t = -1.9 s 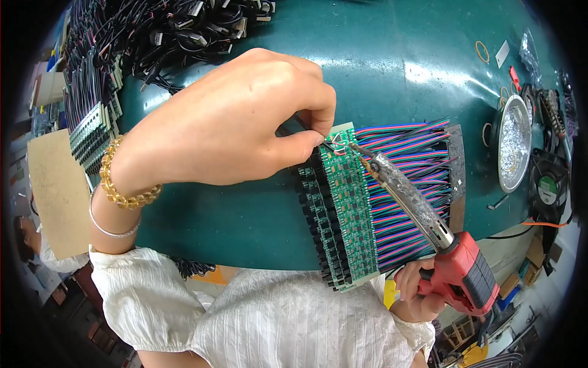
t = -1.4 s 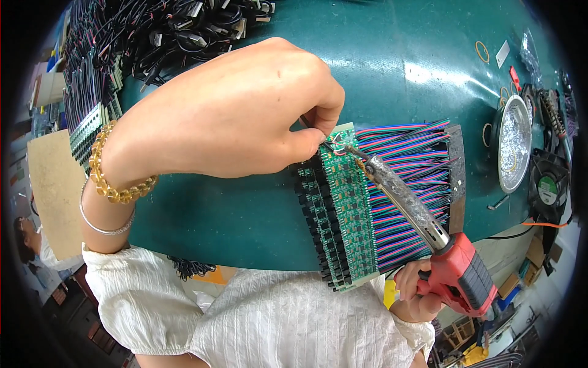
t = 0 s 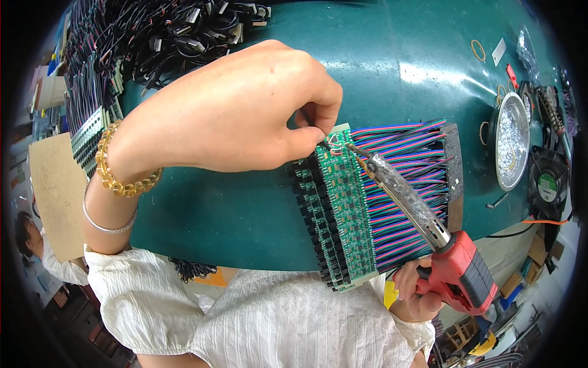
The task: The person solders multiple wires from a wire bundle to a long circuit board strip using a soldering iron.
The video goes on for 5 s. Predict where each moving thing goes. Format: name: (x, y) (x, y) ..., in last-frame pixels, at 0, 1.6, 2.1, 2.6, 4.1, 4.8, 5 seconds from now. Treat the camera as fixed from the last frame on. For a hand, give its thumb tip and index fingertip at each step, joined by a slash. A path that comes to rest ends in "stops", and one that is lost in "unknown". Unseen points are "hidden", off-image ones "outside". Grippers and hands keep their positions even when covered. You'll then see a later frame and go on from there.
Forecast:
red soldering gun: (444, 245) (446, 246) (448, 246) (453, 247) (447, 261) (436, 262) (438, 259)
right hand: (435, 309)/(408, 293) (428, 320)/(414, 249) (418, 304)/(411, 283) (433, 308)/(412, 297) (410, 330)/(412, 261) (397, 313)/(400, 292) (415, 327)/(410, 264)

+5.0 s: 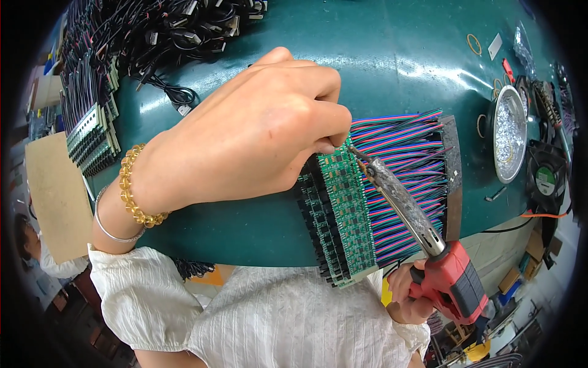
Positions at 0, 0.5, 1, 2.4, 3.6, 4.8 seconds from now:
red soldering gun: (438, 253) (454, 241) (463, 232) (482, 224) (488, 171) (445, 244)
coiled black USB cable: (180, 96) (180, 96) (186, 98) (253, 236) (362, 263) (306, 147)
left hand: (315, 142)/(321, 137) (308, 142)/(321, 137) (184, 106)/(183, 92) (290, 216)/(295, 206) (367, 257)/(372, 257) (313, 147)/(317, 142)
right hand: (417, 321)/(410, 258) (432, 312)/(428, 249) (454, 296)/(444, 240) (420, 286)/(448, 238) (391, 247)/(442, 203) (436, 310)/(415, 254)

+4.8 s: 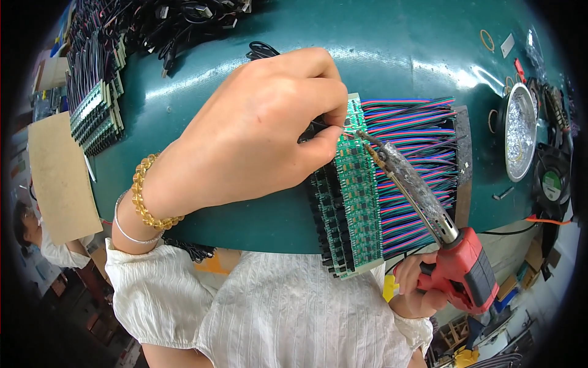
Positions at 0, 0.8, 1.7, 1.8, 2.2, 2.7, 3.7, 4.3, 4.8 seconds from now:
red soldering gun: (450, 240) (451, 243) (445, 247) (441, 247) (445, 248) (448, 250) (460, 242) (490, 226) (493, 221)
coiled black USB cable: (314, 127) (314, 127) (327, 128) (328, 128) (324, 125) (327, 124) (333, 122) (278, 111) (278, 111)
left hand: (322, 127)/(326, 121) (324, 127)/(327, 123) (327, 136)/(331, 125) (328, 137)/(332, 125) (324, 137)/(328, 124) (325, 137)/(329, 125) (328, 134)/(329, 127) (212, 57)/(195, 45) (200, 110)/(192, 80)
right hand: (438, 308)/(419, 250) (415, 317)/(416, 253) (420, 325)/(410, 262) (418, 321)/(410, 259) (415, 323)/(413, 258) (413, 323)/(414, 256) (433, 312)/(430, 245) (470, 288)/(461, 232) (475, 286)/(465, 230)

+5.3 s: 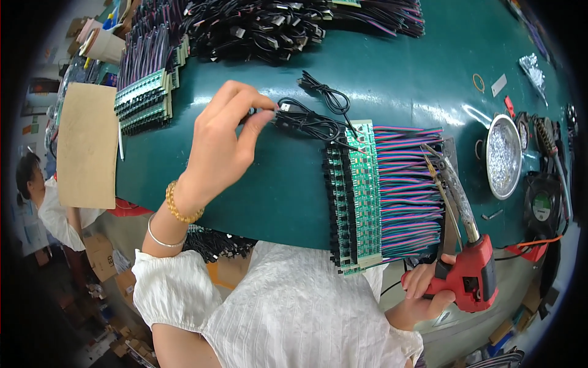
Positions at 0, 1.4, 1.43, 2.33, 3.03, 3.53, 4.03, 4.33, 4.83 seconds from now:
red soldering gun: (474, 241) (442, 257) (442, 257) (452, 246) (452, 254) (434, 264) (437, 267) (438, 261) (454, 237)
coiled black USB cable: (250, 114) (270, 155) (270, 155) (273, 143) (271, 148) (269, 148) (270, 148) (272, 147) (287, 151)
left hand: (261, 116)/(265, 107) (348, 159)/(354, 154) (348, 159)/(353, 154) (348, 168)/(362, 161) (348, 164)/(355, 158) (349, 163)/(352, 158) (349, 163)/(353, 158) (351, 163)/(354, 158) (357, 169)/(355, 162)
right hand: (455, 302)/(445, 249) (415, 317)/(406, 277) (415, 317)/(409, 274) (433, 307)/(426, 255) (430, 318)/(424, 261) (416, 328)/(408, 274) (398, 323)/(403, 284) (412, 325)/(413, 266) (446, 299)/(436, 251)

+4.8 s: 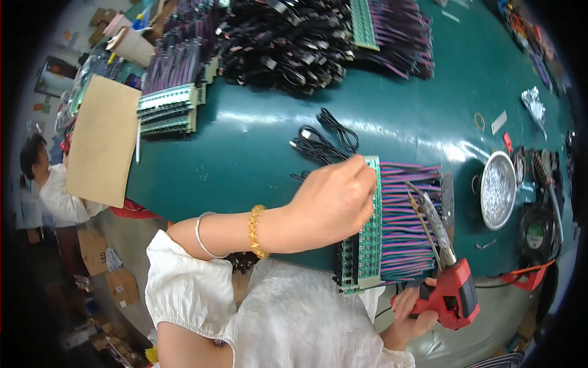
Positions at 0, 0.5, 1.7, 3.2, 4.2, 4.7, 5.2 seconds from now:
red soldering gun: (448, 264) (459, 256) (462, 269) (475, 255) (432, 290) stops
coiled black USB cable: (303, 177) (321, 195) (321, 195) hidden hidden hidden hidden
bunch of black USB cables: (285, 46) (292, 27) (315, 101) (310, 114) stops
coiled black USB cable: hidden hidden hidden (274, 185) (290, 192) stops
left hand: (365, 198)/(364, 192) (271, 44)/outside (323, 98)/(323, 89) (354, 198)/(353, 195) (358, 199)/(364, 194) stops
right hand: (439, 320)/(431, 277) (445, 309)/(440, 270) (441, 323)/(440, 276) (413, 299)/(438, 270) (410, 349)/(402, 300) (406, 348)/(404, 299) (406, 343)/(405, 295)

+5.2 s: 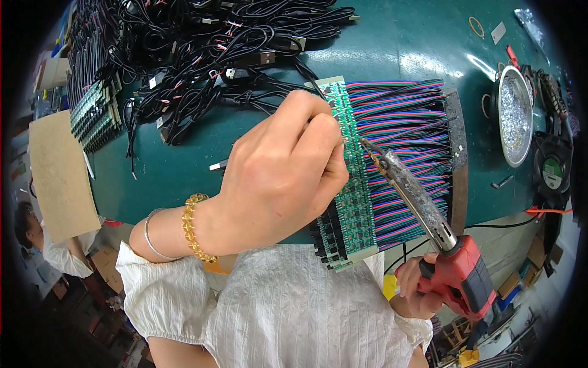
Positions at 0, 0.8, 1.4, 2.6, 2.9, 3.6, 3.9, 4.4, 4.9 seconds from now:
red soldering gun: (448, 247) (533, 239) (502, 255) (436, 242) (438, 247) (442, 244) (436, 242) (471, 243) (486, 232)
coiled black USB cable: (223, 166) (220, 148) (212, 149) hidden hidden hidden hidden hidden (274, 161)
left hand: (325, 146)/(330, 140) (318, 146)/(338, 138) (322, 151)/(340, 141) (319, 132)/(329, 122) (318, 130)/(327, 123) unknown
right hand: (420, 318)/(413, 254) (490, 292)/(508, 240) (456, 321)/(474, 250) (399, 288)/(402, 286) (407, 288)/(411, 278) (412, 316)/(412, 256) (415, 310)/(414, 252) (445, 307)/(437, 247) (460, 297)/(454, 236)

